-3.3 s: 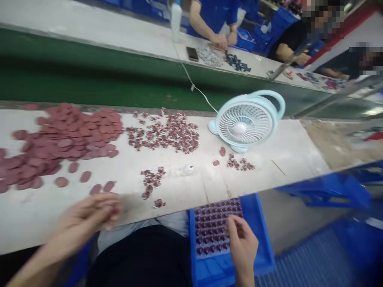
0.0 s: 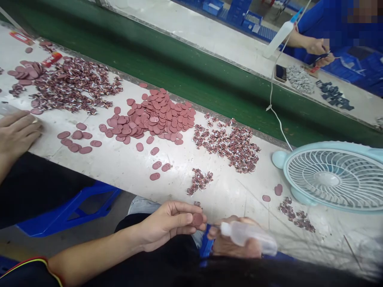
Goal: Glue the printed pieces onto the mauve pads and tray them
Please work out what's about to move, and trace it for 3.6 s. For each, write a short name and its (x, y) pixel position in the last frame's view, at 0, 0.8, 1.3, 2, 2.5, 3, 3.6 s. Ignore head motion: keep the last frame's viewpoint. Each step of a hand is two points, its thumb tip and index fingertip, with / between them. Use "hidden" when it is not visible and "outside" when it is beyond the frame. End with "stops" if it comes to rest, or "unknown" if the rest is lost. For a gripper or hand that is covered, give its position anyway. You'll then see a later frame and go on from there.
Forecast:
clear glue bottle: (248, 237) (241, 200) stops
mauve oval pad: (197, 219) (177, 200) (177, 204) (189, 215) (191, 219) (194, 219) (200, 218)
small printed piece: (197, 204) (197, 206) (193, 205) (197, 215) (193, 217) (196, 218) (202, 217)
left hand: (196, 216)/(201, 212) (178, 198)/(182, 193) (178, 204)/(182, 197) (186, 220)/(189, 208) (188, 224)/(184, 219) (192, 225)/(188, 224) (196, 225)/(194, 222)
right hand: (232, 223)/(221, 213) (196, 214)/(195, 204) (193, 207)/(195, 208) (193, 221)/(191, 213) (189, 224)/(190, 218) (192, 226)/(192, 220) (197, 224)/(198, 217)

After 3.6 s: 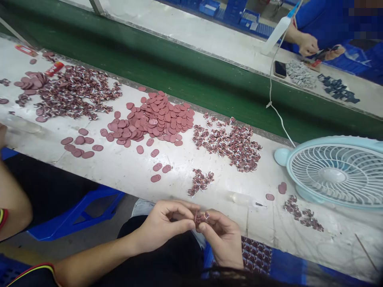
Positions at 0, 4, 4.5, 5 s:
clear glue bottle: (242, 200) hidden hidden (247, 219)
mauve oval pad: (167, 168) (192, 213) (191, 215) (187, 212)
left hand: (197, 226)/(195, 223) (190, 216)/(195, 207) stops

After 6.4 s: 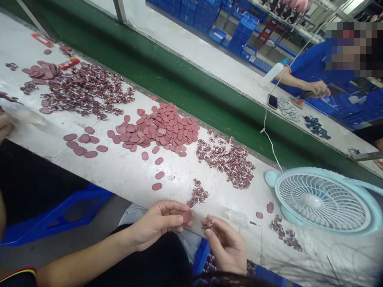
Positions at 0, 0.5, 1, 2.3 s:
mauve oval pad: (186, 216) (192, 226) (193, 228) outside
small printed piece: (208, 224) (195, 225) (196, 227) outside
left hand: (186, 221)/(188, 211) (189, 232)/(191, 219) (191, 231)/(187, 229) (183, 210)/(179, 210)
right hand: (204, 231)/(209, 219) (194, 230)/(194, 224) (193, 230)/(194, 224) outside

